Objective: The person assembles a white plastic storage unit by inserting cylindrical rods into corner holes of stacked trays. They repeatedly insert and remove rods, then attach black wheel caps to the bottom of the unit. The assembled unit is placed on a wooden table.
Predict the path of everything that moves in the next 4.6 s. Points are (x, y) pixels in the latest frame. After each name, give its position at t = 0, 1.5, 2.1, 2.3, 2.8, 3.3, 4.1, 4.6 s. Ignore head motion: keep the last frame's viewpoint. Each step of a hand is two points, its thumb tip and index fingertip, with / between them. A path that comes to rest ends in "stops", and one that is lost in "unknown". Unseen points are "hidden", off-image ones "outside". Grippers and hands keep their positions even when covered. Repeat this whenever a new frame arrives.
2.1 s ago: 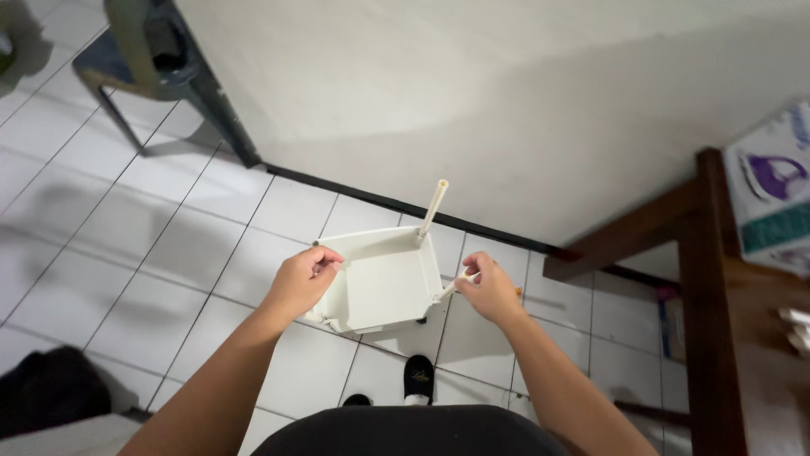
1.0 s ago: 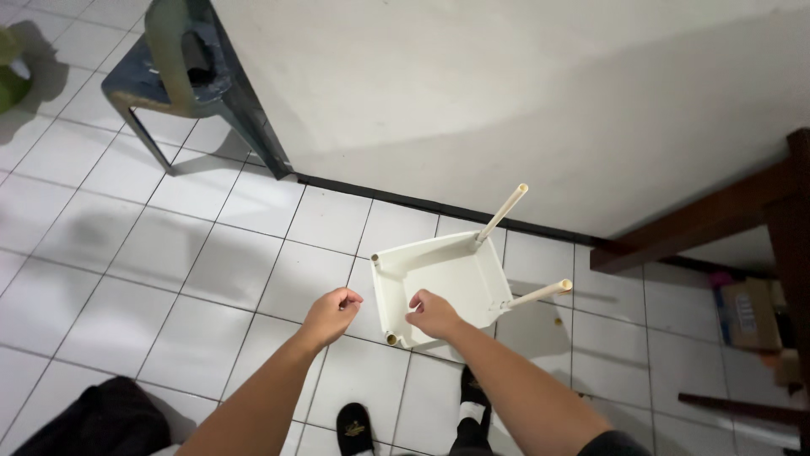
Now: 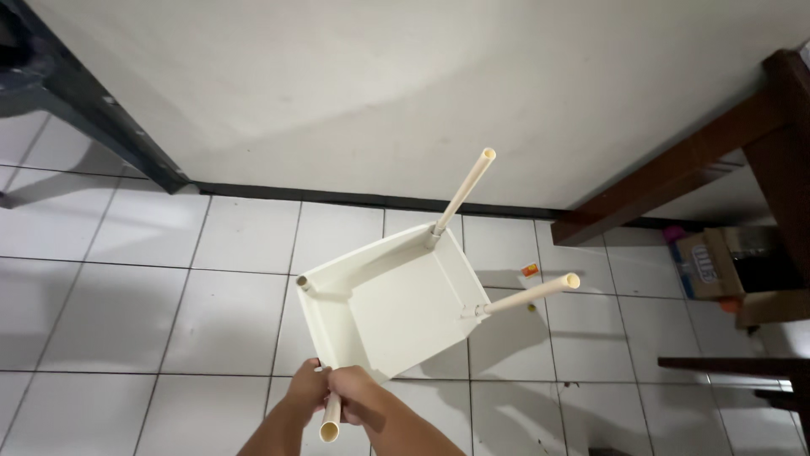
white plastic tray cart with wheels: (392, 304) (458, 291) (491, 273) (498, 269) (507, 264) (521, 264) (543, 276) (543, 252)
cream plastic rod: (332, 412) (411, 386) (430, 355) (445, 370) (481, 391) (487, 390) (504, 387) (502, 319)
cream plastic rod: (530, 295) (530, 295) (530, 295) (669, 261) (670, 240) (691, 255) (711, 289) (711, 269)
cream plastic rod: (463, 191) (463, 191) (463, 191) (596, 173) (603, 160) (624, 165) (658, 192) (664, 177)
left hand: (331, 369)/(329, 364) (393, 347)/(390, 345) (424, 317)/(415, 315) (428, 317)/(413, 307) (446, 316)/(437, 309) (455, 313)/(446, 307) (471, 314)/(462, 304) (455, 289)/(455, 285)
right hand: (328, 386)/(322, 386) (410, 363)/(397, 362) (392, 374)/(398, 364) (414, 367)/(422, 350) (444, 373)/(450, 361) (457, 378)/(461, 367) (476, 381)/(477, 366) (483, 329)/(484, 314)

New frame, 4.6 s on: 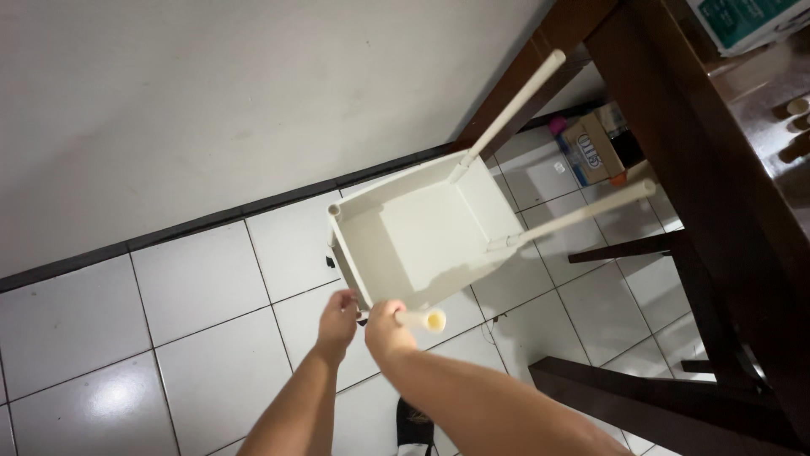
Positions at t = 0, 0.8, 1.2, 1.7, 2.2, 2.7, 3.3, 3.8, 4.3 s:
white plastic tray cart with wheels: (421, 236) (425, 267) (435, 269) (412, 261) (395, 268) (419, 253) (377, 283) (406, 275) (406, 275)
cream plastic rod: (410, 319) (440, 325) (390, 360) (355, 367) hidden hidden (466, 356) (472, 293) (790, 201)
cream plastic rod: (585, 213) (600, 335) (602, 295) (569, 269) (556, 233) (587, 226) (538, 302) (587, 300) (587, 300)
cream plastic rod: (513, 109) (586, 215) (558, 170) (512, 154) (465, 137) (503, 123) (479, 174) (497, 173) (497, 173)
left hand: (356, 299)/(356, 292) (365, 298)/(365, 268) (363, 291)/(356, 290) (336, 295)/(333, 300) (329, 296)/(327, 301) (346, 273)/(340, 280) (298, 272)/(272, 269) (472, 309)/(480, 317) (594, 264)/(594, 257)
right hand: (395, 338)/(392, 319) (394, 342)/(393, 320) (354, 432)/(363, 422) (344, 326)/(339, 333) (349, 385)/(357, 389) (369, 373)/(375, 376) (448, 276)/(439, 278) (511, 234)/(505, 228) outside

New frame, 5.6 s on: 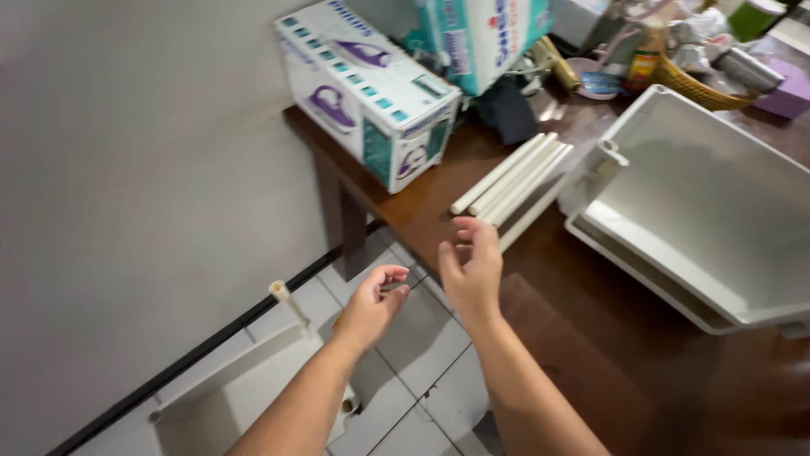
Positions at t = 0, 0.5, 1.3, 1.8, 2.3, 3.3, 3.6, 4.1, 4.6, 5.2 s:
white plastic tray cart with wheels: (247, 405) (247, 405) (235, 423) (231, 414) (229, 391) (212, 415) (238, 388) stops
cream plastic rod: (347, 407) (347, 407) (372, 429) (392, 392) (316, 422) (366, 330) (357, 284) (441, 205) (539, 173) (534, 188)
cream plastic rod: (290, 305) (290, 305) (290, 305) (290, 305) (281, 275) (271, 295) (289, 290) stops
left hand: (407, 291)/(405, 275) (304, 355)/(305, 344) (335, 370)/(309, 348) (332, 360)/(308, 340) (335, 355)/(310, 333) (324, 384)/(296, 366) (308, 370)/(294, 358) (354, 310)/(356, 289) (488, 243)/(477, 199) (471, 230)/(470, 202)
right hand: (447, 245)/(458, 222) (350, 342)/(352, 338) (343, 416)/(353, 418) (357, 400)/(363, 404) (322, 419)/(316, 405) (362, 348)/(359, 331) (339, 301)/(338, 296) (428, 219)/(433, 197) (521, 163)/(558, 142) (499, 175)/(526, 153)

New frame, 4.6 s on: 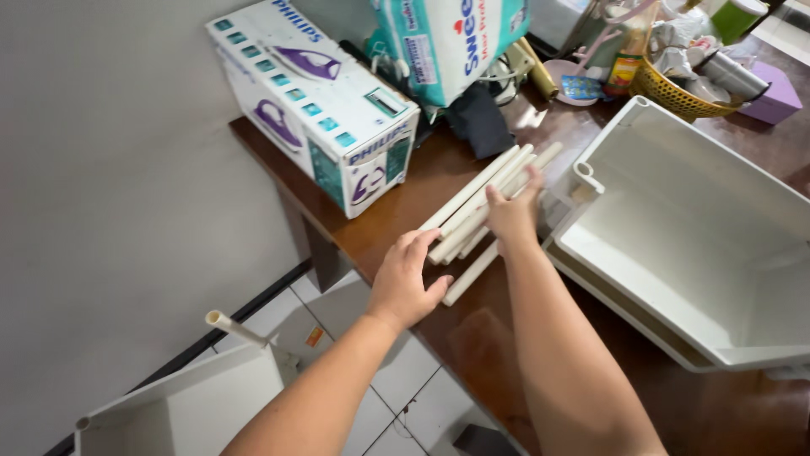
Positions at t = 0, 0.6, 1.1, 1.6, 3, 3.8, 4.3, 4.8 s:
cream plastic rod: (509, 198) (504, 212) (526, 206) stops
cream plastic rod: (238, 329) (238, 329) (238, 329) (238, 329) (243, 300) (246, 311) (250, 312) (252, 317)
left hand: (448, 278)/(437, 231) (434, 260)/(432, 230) (334, 352)/(332, 330) (239, 380)/(232, 356) (281, 334)/(278, 322) (284, 342)/(277, 327) stops
right hand: (489, 187)/(528, 166) (466, 199)/(496, 176) (353, 267)/(356, 243) (289, 342)/(293, 314) (244, 309)/(244, 296) (229, 325)/(243, 327) (241, 338)/(244, 330) (237, 317)/(251, 324)

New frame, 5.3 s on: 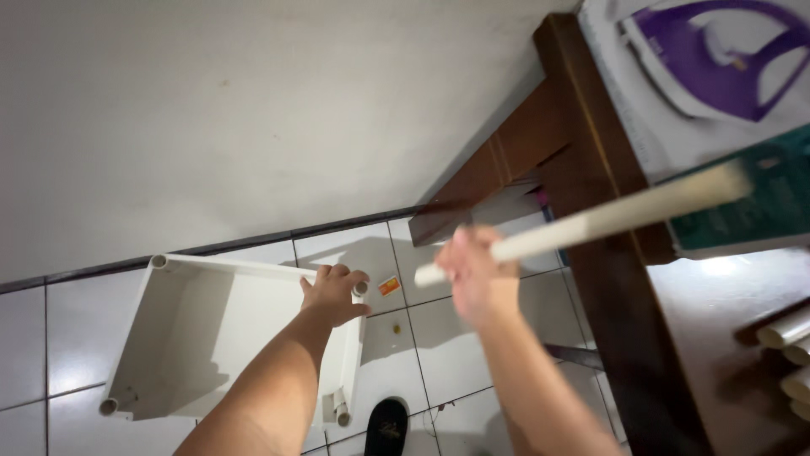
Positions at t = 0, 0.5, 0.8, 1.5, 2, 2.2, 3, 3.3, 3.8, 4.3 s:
white plastic tray cart with wheels: (235, 339) (242, 344) (242, 344) (242, 344) (242, 344) (242, 344) (242, 344) (242, 344) (280, 334) (283, 352)
cream plastic rod: (576, 229) (542, 336) (681, 371) outside outside outside stops
left hand: (368, 316)/(366, 283) (360, 372)/(356, 336) (419, 390)/(421, 358) (772, 441)/(757, 385) (789, 381)/(757, 371) (743, 367)/(720, 360) (228, 386)/(226, 378) (129, 406)/(124, 389) (167, 373)/(153, 359) (235, 389)/(221, 391)
right hand: (462, 232)/(471, 254) (457, 325)/(469, 357) (564, 368)/(576, 354) outside/(800, 369) outside (809, 363)/outside (344, 411)/(357, 375) (272, 454)/(286, 419) (321, 411)/(313, 396) (237, 423)/(245, 403)

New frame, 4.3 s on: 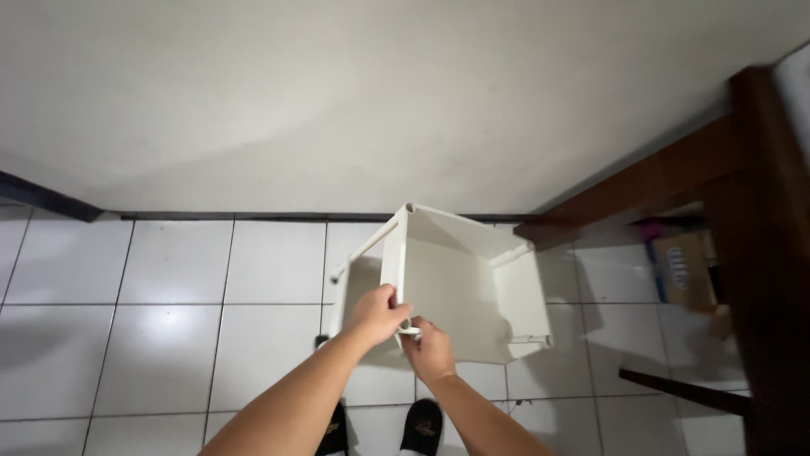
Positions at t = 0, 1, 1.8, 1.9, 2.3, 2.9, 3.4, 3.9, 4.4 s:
white plastic tray cart with wheels: (443, 291) (362, 421) (409, 452) (425, 397) (471, 400) (431, 375) (391, 347) (389, 373) (450, 393)
left hand: (407, 308)/(393, 309) outside/(386, 454) outside/(388, 398) outside/(376, 364) (304, 344)/(280, 321) (428, 373)/(401, 357) (394, 370)/(374, 354) (372, 442)/(362, 412) outside

